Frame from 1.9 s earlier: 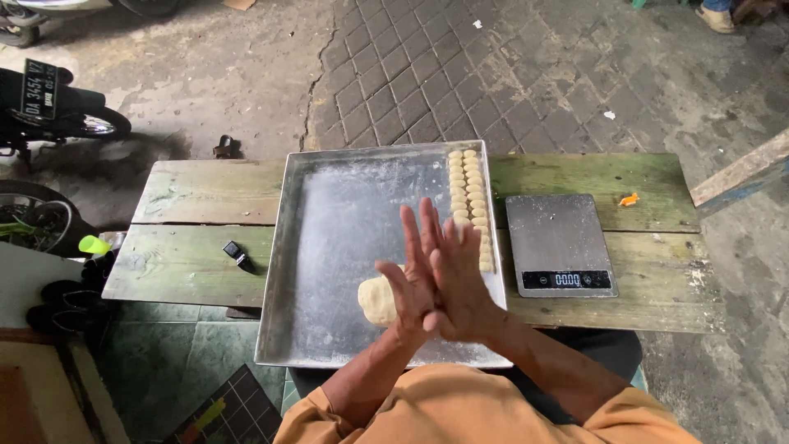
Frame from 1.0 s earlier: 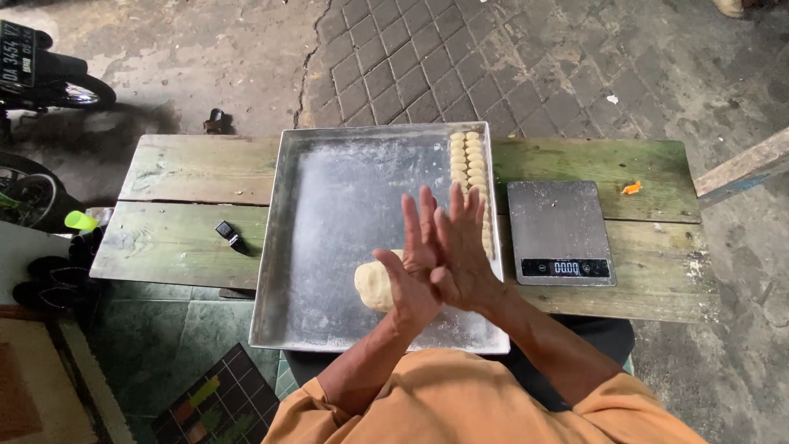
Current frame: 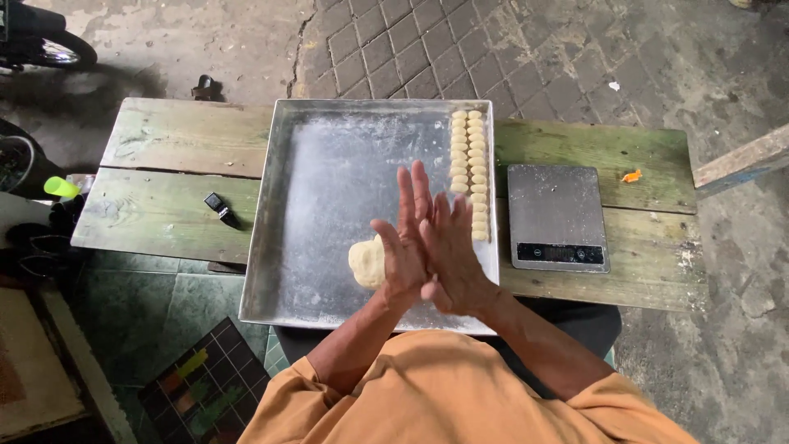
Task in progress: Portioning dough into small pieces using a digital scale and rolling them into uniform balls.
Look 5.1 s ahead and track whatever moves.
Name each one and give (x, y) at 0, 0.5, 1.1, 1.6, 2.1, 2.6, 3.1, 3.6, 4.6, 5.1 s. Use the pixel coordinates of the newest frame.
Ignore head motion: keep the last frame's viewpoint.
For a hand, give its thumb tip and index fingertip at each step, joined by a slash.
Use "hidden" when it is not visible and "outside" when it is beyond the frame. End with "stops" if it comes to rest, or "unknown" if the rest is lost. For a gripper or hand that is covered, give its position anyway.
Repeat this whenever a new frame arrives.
left hand: (373, 228)/(406, 169) (373, 233)/(403, 174) (389, 228)/(417, 183) (370, 228)/(404, 178) (381, 232)/(416, 183) (368, 244)/(402, 181) (371, 258)/(401, 189) (360, 254)/(387, 184) (385, 210)/(430, 175) (389, 216)/(432, 196)
right hand: (418, 298)/(417, 218) (414, 296)/(416, 229) (407, 323)/(399, 239) (409, 305)/(403, 217) (421, 279)/(417, 202) (425, 277)/(427, 196) (425, 267)/(433, 188) (422, 267)/(431, 193) (401, 266)/(392, 199) (428, 226)/(418, 170)

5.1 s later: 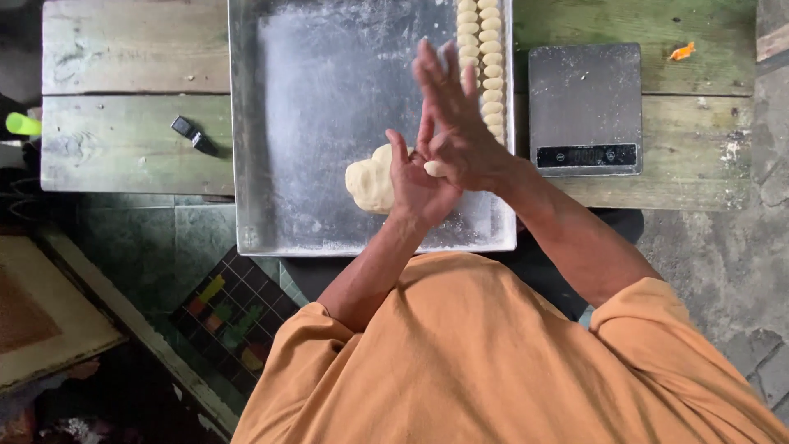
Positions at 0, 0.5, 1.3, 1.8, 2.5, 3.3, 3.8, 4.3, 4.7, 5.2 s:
small oval dough ball: (434, 168) (438, 178) (467, 100) stops
small dough piece: hidden hidden hidden hidden hidden (435, 183) (459, 210) (593, 154) (603, 117) (584, 104)
left hand: (388, 131)/(438, 102) (391, 142)/(431, 115) (338, 173)/(363, 137) (389, 174)/(388, 139) (425, 212)/(424, 168) (427, 211)/(430, 171) (423, 204)/(428, 170) (423, 206)/(420, 170) (408, 195)/(401, 163) (406, 194)/(401, 165)
right hand: (436, 141)/(420, 66) (436, 183)/(436, 166) (469, 104)/(474, 96) (437, 171)/(439, 156) (426, 190)/(426, 182) (425, 189)/(431, 174) (453, 214)/(457, 209) (591, 157)/(612, 147) (606, 111)/(609, 112) (600, 105)/(612, 93)

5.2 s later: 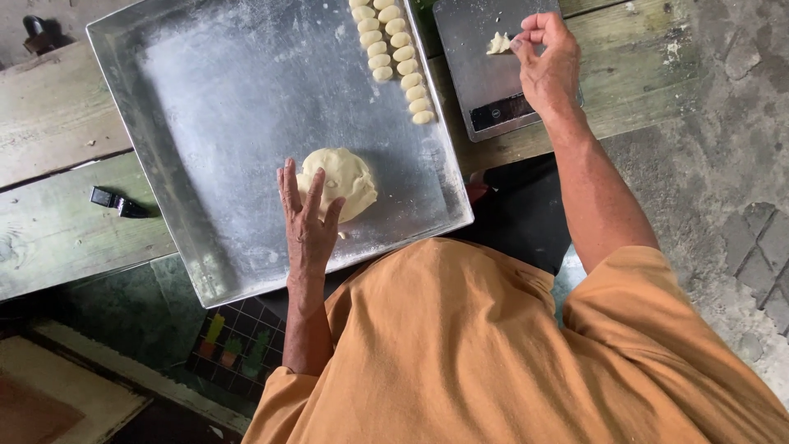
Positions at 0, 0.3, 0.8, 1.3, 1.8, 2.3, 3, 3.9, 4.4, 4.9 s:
tiny dough scrap: hidden hidden hidden hidden hidden (413, 180) (523, 49) (493, 69) stops
left hand: (341, 198)/(324, 172) (341, 195)/(331, 172) (365, 207)/(364, 173) (368, 202)/(356, 170) (366, 195)/(363, 173) (367, 200)/(363, 175) (345, 196)/(338, 175) stops
right hand: (516, 41)/(524, 24) (579, 45)/(572, 45) (373, 192)/(371, 174) (365, 190)/(366, 177) (365, 187)/(369, 185) (419, 181)/(413, 178) (531, 57)/(525, 50) (559, 43)/(552, 32) (551, 45)/(544, 38) (489, 72)/(496, 60)

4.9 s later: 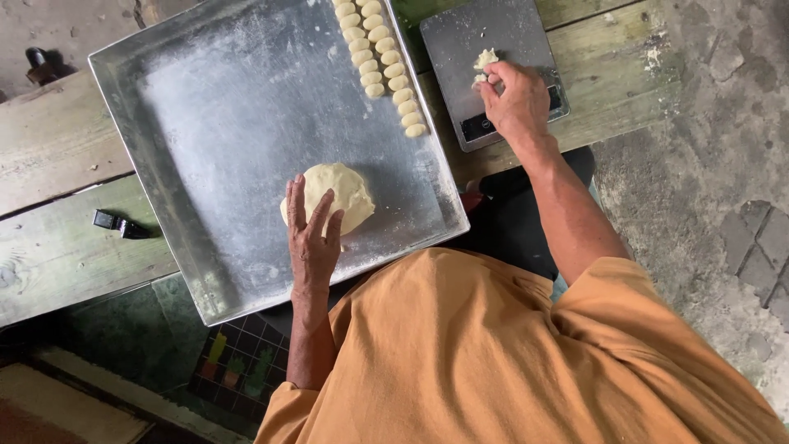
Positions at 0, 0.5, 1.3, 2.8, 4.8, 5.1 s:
left hand: (338, 211)/(334, 193) (343, 210)/(336, 192) (349, 163)/(345, 124) (303, 210)/(287, 134) (266, 253)/(245, 158) (308, 278)/(298, 183)
right hand: (477, 84)/(483, 72) (490, 71)/(493, 52) (378, 207)/(361, 190) (357, 320)/(303, 233) (345, 355)/(279, 260) (354, 285)/(301, 196)

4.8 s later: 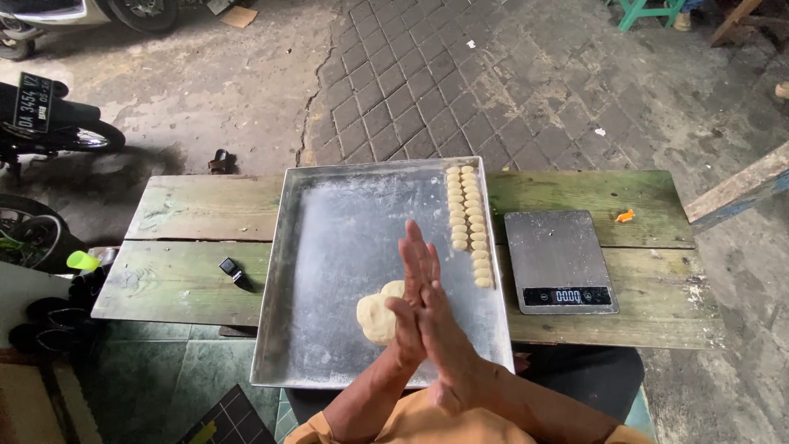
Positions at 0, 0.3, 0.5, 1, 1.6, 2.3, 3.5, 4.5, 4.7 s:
left hand: (395, 306)/(408, 244) (420, 330)/(441, 265) (386, 303)/(406, 244) (402, 326)/(425, 263) (402, 312)/(423, 248) (432, 297)/(438, 249) (414, 316)/(439, 259) (413, 291)/(439, 237) (409, 306)/(437, 247)
right hand: (436, 390)/(424, 300) (448, 349)/(442, 272) (440, 365)/(434, 289) (477, 339)/(475, 258) (447, 329)/(438, 269) (468, 402)/(443, 293) (417, 317)/(424, 261) (454, 373)/(431, 306) (453, 327)/(445, 250)

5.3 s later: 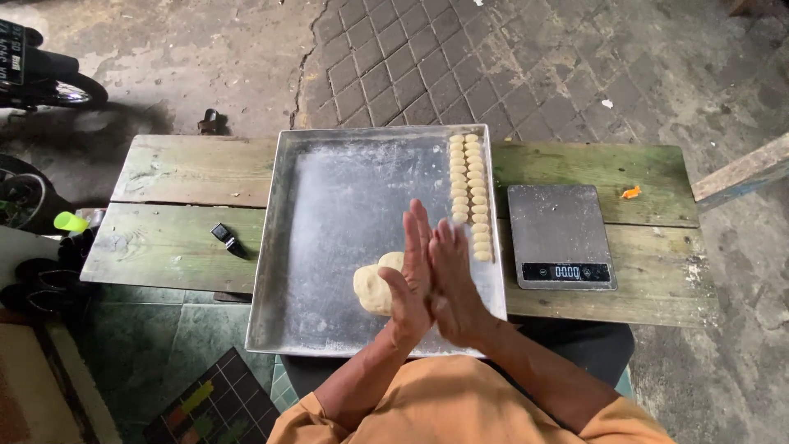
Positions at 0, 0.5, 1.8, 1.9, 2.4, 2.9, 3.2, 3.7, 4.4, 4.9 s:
left hand: (379, 276)/(409, 210) (374, 276)/(404, 213) (386, 263)/(410, 207) (381, 272)/(408, 210) (378, 272)/(406, 210) (374, 299)/(408, 230) (411, 284)/(413, 229) (390, 270)/(404, 219) (378, 282)/(396, 221) (360, 286)/(392, 221)
right hand: (439, 307)/(432, 237) (431, 310)/(428, 241) (434, 351)/(428, 262) (433, 319)/(438, 228) (433, 318)/(436, 236) (431, 305)/(430, 227) (412, 327)/(406, 254) (413, 353)/(397, 267) (429, 312)/(430, 243) (423, 295)/(415, 228)

